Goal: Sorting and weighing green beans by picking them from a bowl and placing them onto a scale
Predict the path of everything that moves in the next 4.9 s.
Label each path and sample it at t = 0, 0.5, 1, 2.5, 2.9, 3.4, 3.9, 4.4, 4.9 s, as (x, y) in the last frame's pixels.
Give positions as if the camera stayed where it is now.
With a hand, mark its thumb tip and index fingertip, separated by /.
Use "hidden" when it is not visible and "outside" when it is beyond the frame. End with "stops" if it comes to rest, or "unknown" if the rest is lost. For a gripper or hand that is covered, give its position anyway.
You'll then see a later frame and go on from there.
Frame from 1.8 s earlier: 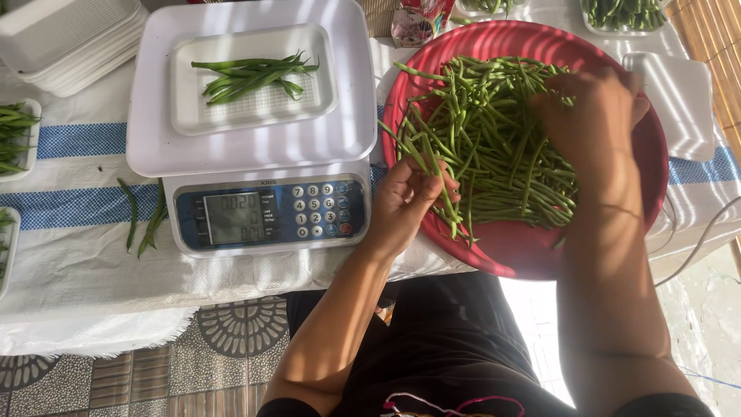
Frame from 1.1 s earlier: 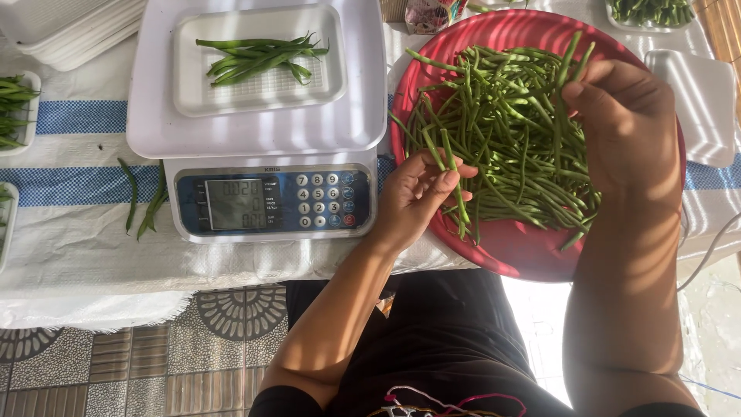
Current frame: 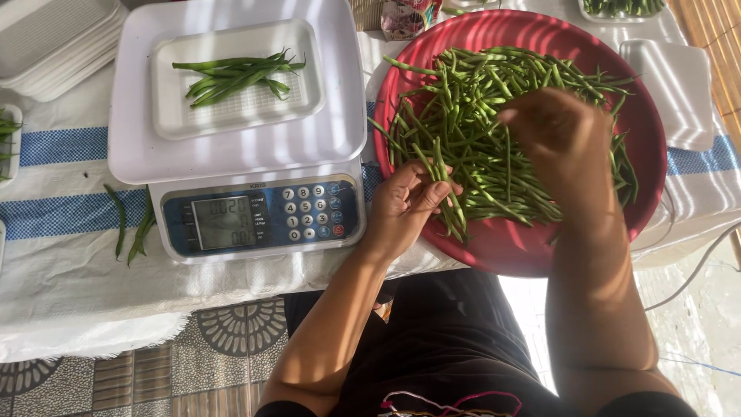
bunch of green beans: (441, 180) (431, 180) (427, 180) (422, 165) (423, 163) (406, 154) (399, 154) (411, 169) (413, 167)
left hand: (445, 184)/(446, 177) (434, 178)/(436, 173) (425, 176)/(427, 172) (432, 174)/(432, 152) (436, 175)/(436, 158) (411, 162)/(411, 140) (405, 160)/(401, 140) (410, 166)/(417, 157) (409, 161)/(401, 139)
right hand: (502, 120)/(503, 118) (534, 135)/(534, 124) (468, 202)/(461, 192) (441, 144)/(443, 140) (433, 129)/(436, 121) (415, 159)/(416, 137) (416, 182)/(402, 131) (537, 120)/(538, 103) (446, 185)/(437, 162)

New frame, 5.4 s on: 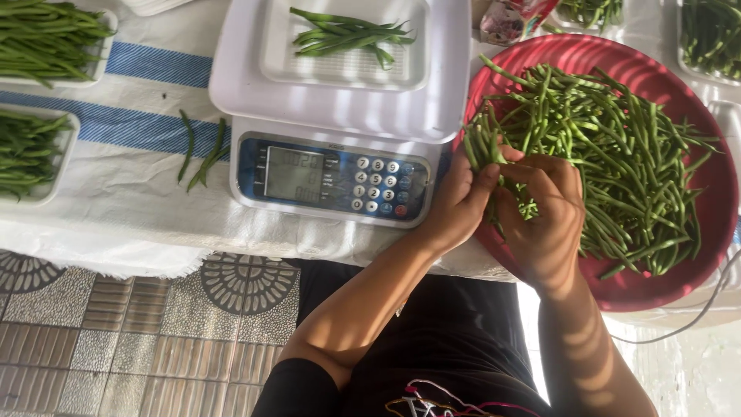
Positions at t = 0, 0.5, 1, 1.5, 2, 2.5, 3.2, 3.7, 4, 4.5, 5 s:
bunch of green beans: (489, 156) (499, 172) (444, 91) (334, 2) (337, 22) stops
left hand: (495, 165)/(499, 141) (503, 181)/(512, 138) (445, 324)/(450, 317) (413, 284)/(402, 295) (407, 273)/(404, 268) (400, 287)/(402, 281) (406, 322)/(410, 299) (485, 217)/(504, 234) (478, 230)/(472, 241) (484, 223)/(487, 232) (487, 225)/(493, 229)
right hand: (505, 188)/(503, 167) (499, 193)/(503, 169) (472, 105)/(474, 127) (357, 11)/outside unknown

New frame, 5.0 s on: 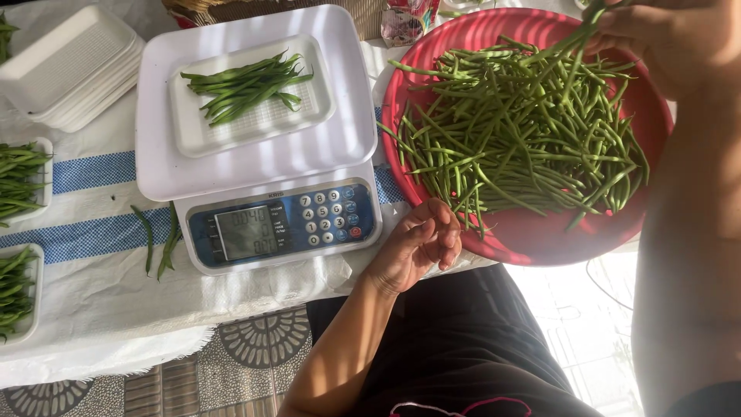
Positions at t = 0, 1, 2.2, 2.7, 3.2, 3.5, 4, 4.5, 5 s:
bunch of green beans: (585, 29) (478, 28) (438, 231) (440, 235) (439, 236) (443, 239) stops
left hand: (432, 226)/(444, 225) (439, 232)/(448, 227) (424, 217)/(428, 209) (425, 218)/(429, 211) (425, 219)/(428, 212) (428, 221)/(432, 215) stops
right hand: (598, 22)/(594, 34) (476, 42)/(473, 37) (463, 168)/(480, 98) (556, 96)/(583, 72) (453, 147)/(454, 101) (543, 62)/(550, 38) (498, 43)/(507, 41) (485, 53)/(502, 64) (487, 62)/(502, 73)

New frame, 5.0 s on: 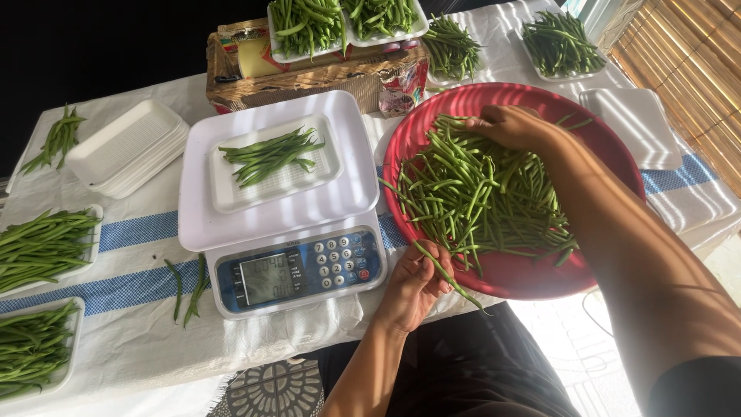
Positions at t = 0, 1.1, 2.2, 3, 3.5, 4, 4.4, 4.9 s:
bunch of green beans: (446, 275) (446, 275) (441, 276) (433, 266) (439, 274) (445, 282) (449, 289) (452, 288)
left hand: (429, 259)/(434, 256) (430, 262)/(435, 262) (424, 262)/(431, 258) (422, 260)/(425, 252) (424, 265)/(430, 258) (428, 266)/(436, 261) (439, 266)/(448, 263) (441, 267)/(449, 255)
right hand: (468, 127)/(483, 134) (478, 145)/(482, 105) (500, 204)/(497, 189) (467, 282)/(461, 265) (518, 226)/(507, 219) (565, 195)/(573, 184) (499, 268)/(489, 240) (440, 268)/(441, 236)

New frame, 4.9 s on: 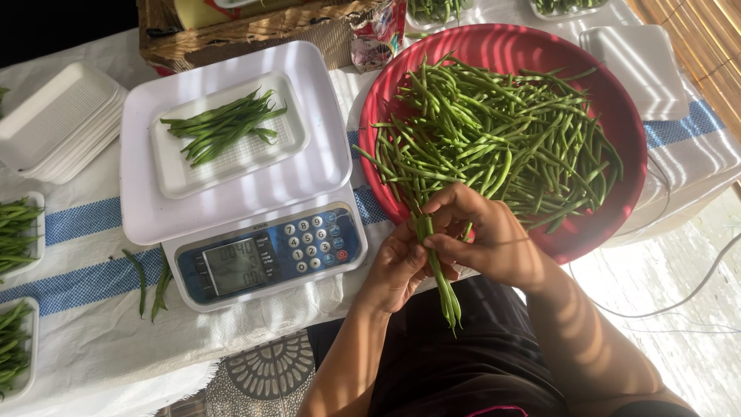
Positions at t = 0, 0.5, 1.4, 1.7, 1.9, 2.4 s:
bunch of green beans: (438, 269) (434, 264) (429, 256) (416, 235) (416, 239) (405, 257)
left hand: (426, 245)/(435, 230) (428, 241)/(438, 228) (422, 237)/(430, 222) (402, 224)/(401, 204) (400, 234)/(403, 212) (404, 263)/(411, 236)
right hand: (424, 250)/(424, 214) (442, 215)/(434, 204) (517, 173)/(521, 171) (455, 239)/(453, 235) (446, 258)/(443, 248) (421, 281)/(420, 268)

